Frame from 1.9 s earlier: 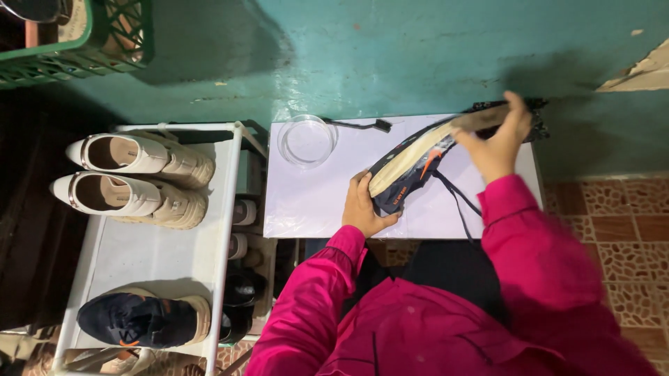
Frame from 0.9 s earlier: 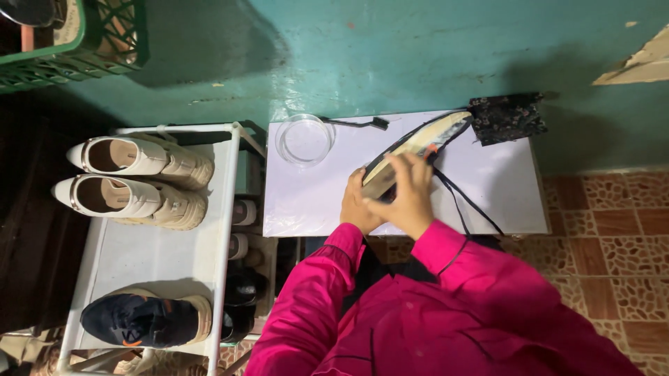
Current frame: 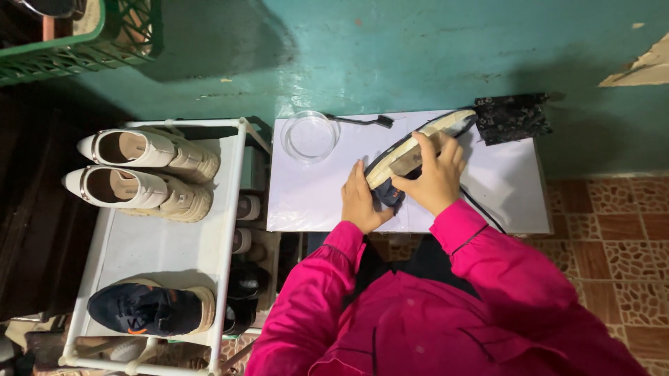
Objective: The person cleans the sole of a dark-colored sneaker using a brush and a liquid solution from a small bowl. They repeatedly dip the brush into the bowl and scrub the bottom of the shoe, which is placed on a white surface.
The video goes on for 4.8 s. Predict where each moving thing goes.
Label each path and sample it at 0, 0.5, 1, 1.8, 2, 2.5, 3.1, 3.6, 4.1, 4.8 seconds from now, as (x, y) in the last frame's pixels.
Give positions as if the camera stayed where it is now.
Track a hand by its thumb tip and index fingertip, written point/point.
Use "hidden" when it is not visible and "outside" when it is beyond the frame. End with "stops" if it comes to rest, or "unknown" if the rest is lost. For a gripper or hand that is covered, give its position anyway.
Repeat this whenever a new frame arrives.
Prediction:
wooden block scrub brush: (412, 159) (411, 161) (413, 163) (414, 163) (418, 161) (444, 142) (477, 118) (471, 120) (395, 167) (491, 113)
left hand: (392, 212)/(360, 160) (366, 192)/(343, 168) (364, 195)/(350, 193) (401, 207)/(372, 165) (402, 204)/(371, 166) (400, 201)/(364, 162) (399, 204)/(356, 156) (400, 204)/(358, 156) (399, 204)/(356, 157) (404, 203)/(386, 179)
right hand: (394, 179)/(418, 136) (390, 179)/(416, 139) (390, 179)/(418, 140) (394, 180)/(423, 140) (398, 180)/(429, 137) (424, 161)/(461, 118) (453, 133)/(498, 93) (445, 136)/(491, 93) (384, 188)/(407, 133) (478, 117)/(517, 99)

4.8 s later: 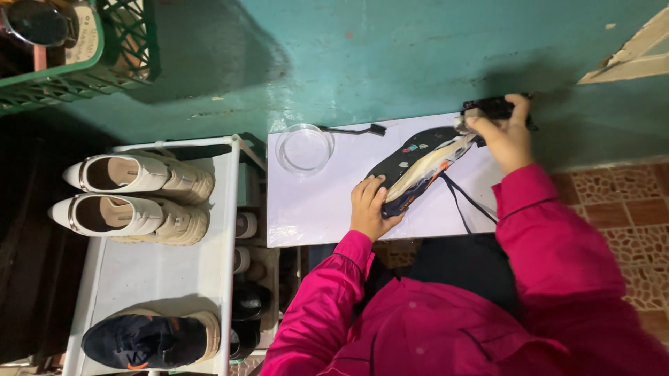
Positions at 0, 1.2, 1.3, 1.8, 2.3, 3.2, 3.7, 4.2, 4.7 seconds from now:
dark navy sneaker with cream sole and orange logo: (420, 168) (410, 160) (409, 157) (409, 158) (412, 154) (411, 162) (411, 161) (413, 157) (411, 163)
wooden block scrub brush: (483, 115) (408, 162) (391, 176) (405, 158) (385, 168) (419, 156) (421, 160) (403, 181) (493, 124)
left hand: (406, 208)/(388, 185) (400, 210)/(360, 170) (399, 211)/(357, 170) (399, 210)/(347, 167) (399, 211)/(352, 166) (399, 210)/(368, 171) stops
right hand: (471, 119)/(507, 99) (391, 179)/(416, 134) (381, 194)/(399, 145) (391, 176)/(417, 127) (372, 186)/(393, 135) (402, 170)/(428, 124) (405, 175)/(432, 131) (388, 199)/(407, 155) (468, 139)/(523, 97)

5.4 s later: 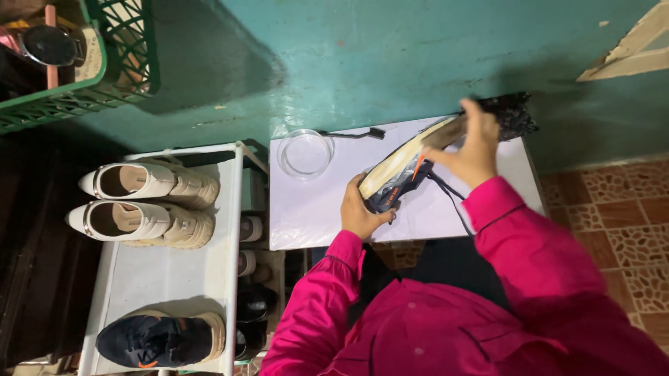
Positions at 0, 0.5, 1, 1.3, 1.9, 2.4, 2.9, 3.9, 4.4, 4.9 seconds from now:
wooden block scrub brush: (446, 134) (481, 124) (473, 130) (491, 133) (448, 146) (459, 138) (450, 144) (455, 140) (538, 129) (492, 136)
right hand: (425, 155)/(463, 100) (458, 135)/(509, 96) (449, 145)/(492, 103) (469, 138)/(522, 103) (430, 168)/(466, 120) (439, 160)/(482, 115) (430, 166)/(468, 115) (435, 156)/(475, 114) (512, 129)/(575, 113) (506, 122)/(524, 123)

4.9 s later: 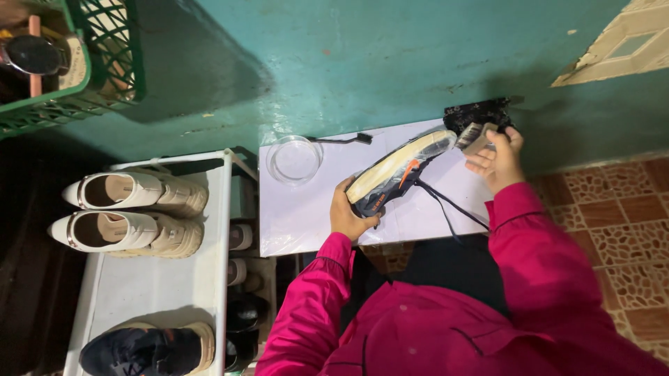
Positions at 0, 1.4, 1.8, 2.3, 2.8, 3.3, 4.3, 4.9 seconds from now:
wooden block scrub brush: (478, 139) (417, 169) (401, 183) (411, 173) (427, 161) (429, 154) (404, 161) (415, 154)
right hand: (490, 126)/(508, 126) (407, 189)/(429, 151) (392, 206)/(403, 164) (402, 193)/(418, 148) (413, 180)/(439, 140) (414, 174)/(442, 132) (397, 182)/(413, 136) (404, 174)/(423, 132)

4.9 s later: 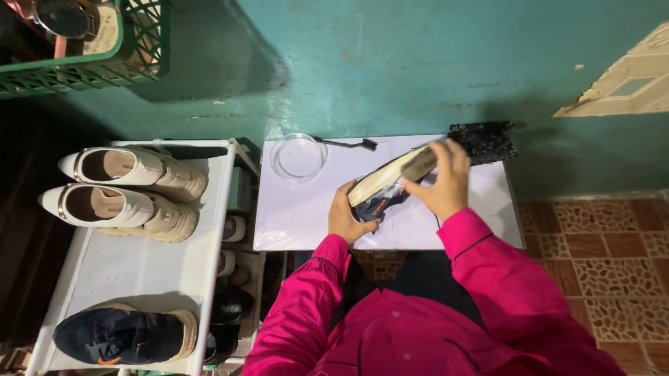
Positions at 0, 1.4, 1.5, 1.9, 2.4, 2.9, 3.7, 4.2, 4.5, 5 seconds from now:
wooden block scrub brush: (420, 164) (449, 153) (449, 154) (434, 161) (440, 157) (418, 173) (398, 189) (385, 195) (383, 201) (406, 184)
right hand: (408, 183)/(431, 144) (427, 169)/(467, 127) (429, 172)/(469, 127) (417, 180)/(447, 136) (422, 175)/(454, 134) (403, 194)/(427, 149) (388, 211)/(403, 169) (376, 216)/(390, 170) (372, 226)/(378, 177) (398, 203)/(415, 155)

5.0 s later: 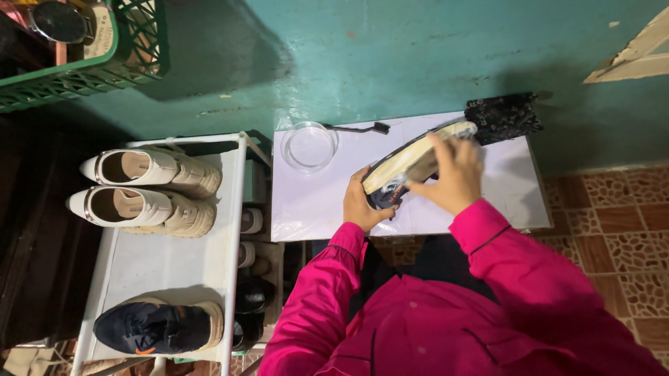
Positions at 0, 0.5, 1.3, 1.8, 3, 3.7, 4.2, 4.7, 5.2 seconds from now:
wooden block scrub brush: (423, 166) (435, 167) (443, 157) (437, 153) (469, 131) (445, 142) (478, 124) (470, 129) (470, 124)
right hand: (415, 186)/(432, 134) (424, 185)/(450, 139) (427, 176)/(461, 132) (422, 172)/(453, 132) (447, 150)/(490, 103) (429, 166)/(457, 115) (458, 140)/(508, 98) (452, 147)/(486, 102) (451, 136)/(490, 97)

